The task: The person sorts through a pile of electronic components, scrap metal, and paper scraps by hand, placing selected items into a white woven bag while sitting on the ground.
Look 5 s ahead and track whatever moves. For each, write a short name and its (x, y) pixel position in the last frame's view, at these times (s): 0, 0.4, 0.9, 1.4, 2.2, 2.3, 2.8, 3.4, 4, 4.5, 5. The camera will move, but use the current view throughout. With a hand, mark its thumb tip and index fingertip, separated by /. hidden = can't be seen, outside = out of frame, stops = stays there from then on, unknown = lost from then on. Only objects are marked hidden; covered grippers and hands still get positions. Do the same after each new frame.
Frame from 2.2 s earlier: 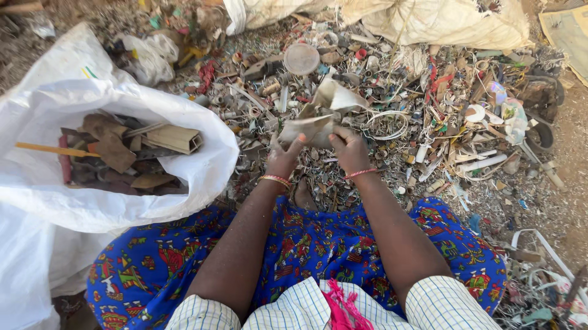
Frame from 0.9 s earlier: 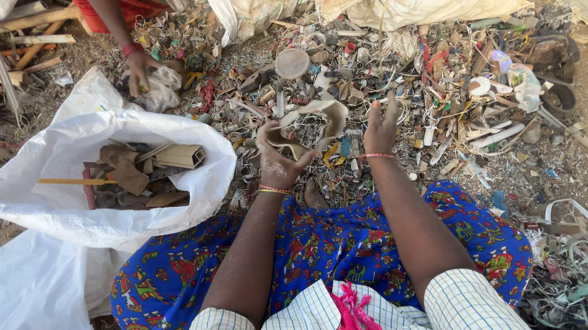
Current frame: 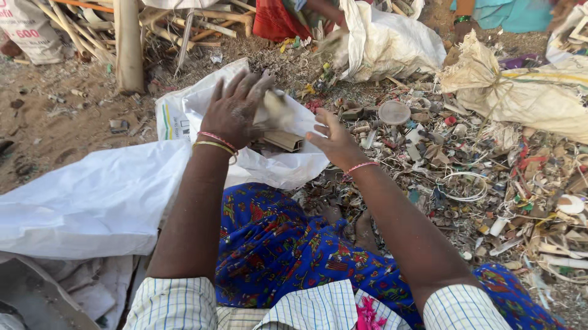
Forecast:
bent grey plastic sheet: (274, 110) (286, 158) stops
handful of whitish paper and wire scraps: hidden hidden hidden (433, 193) (423, 191) (431, 182) (423, 203) (435, 198) (421, 202) (444, 196) (409, 214)
left hand: (268, 134)/(269, 72) (383, 175)/(384, 135) (392, 213)/(383, 188) (388, 221)/(381, 197) (390, 221)/(381, 200) (391, 221)/(381, 201) (394, 221)/(384, 201) (392, 222)/(382, 204) (394, 222)/(383, 206) stops
right hand: (309, 133)/(318, 106) (393, 178)/(388, 167) (443, 216)/(448, 200) (437, 195)/(436, 189) (443, 195)/(437, 190) (447, 191)/(440, 184) (423, 216)/(425, 199) (433, 207)/(444, 198) (423, 217)/(431, 196) (434, 216)/(457, 201) (410, 233)/(422, 209)

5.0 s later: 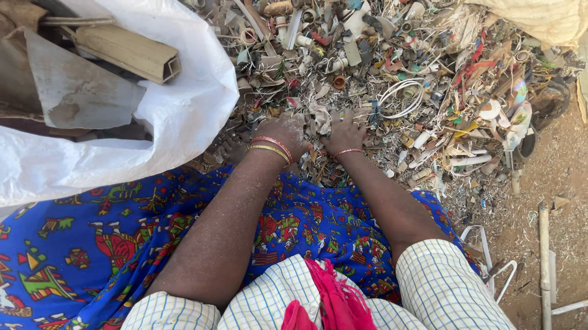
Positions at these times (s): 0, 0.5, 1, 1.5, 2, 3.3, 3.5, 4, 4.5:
handful of whitish paper and wire scraps: (323, 117) (422, 122) (521, 277) hidden hidden hidden hidden hidden hidden
bunch of blue-grey and yellow scraps: hidden hidden hidden hidden hidden (385, 110) (377, 113) (340, 110) (377, 94)
left hand: (310, 147)/(299, 124) (311, 143)/(300, 114) (296, 142)/(285, 105) (301, 138)/(288, 103) (293, 121)/(283, 104) (289, 119)/(281, 102) (289, 122)/(282, 106) stops
right hand: (322, 141)/(337, 112) (417, 149)/(462, 131) (509, 289)/(529, 299) (476, 186)/(491, 167) (318, 122)/(312, 109) (385, 125)/(384, 101) (383, 125)/(381, 104) (345, 120)/(346, 105) (360, 107)/(366, 97)

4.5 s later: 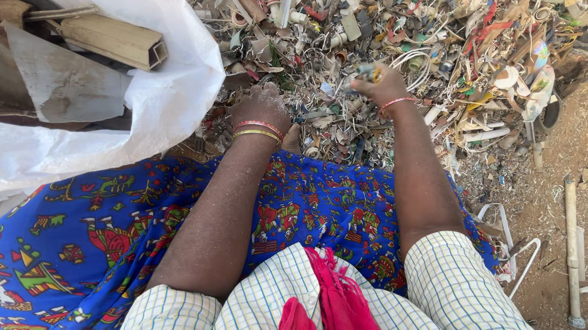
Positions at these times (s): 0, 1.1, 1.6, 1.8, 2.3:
bunch of blue-grey and yellow scraps: (367, 73) (293, 96) (311, 80) (370, 62) (348, 86)
left hand: (277, 112)/(270, 96) (263, 88)/(256, 83) (267, 90)/(264, 85) (271, 90)/(266, 85) (278, 101)/(268, 87)
right hand: (350, 87)/(356, 77) (298, 98)/(300, 91) (323, 77)/(335, 71) (371, 69)/(373, 60) (342, 83)/(350, 78)

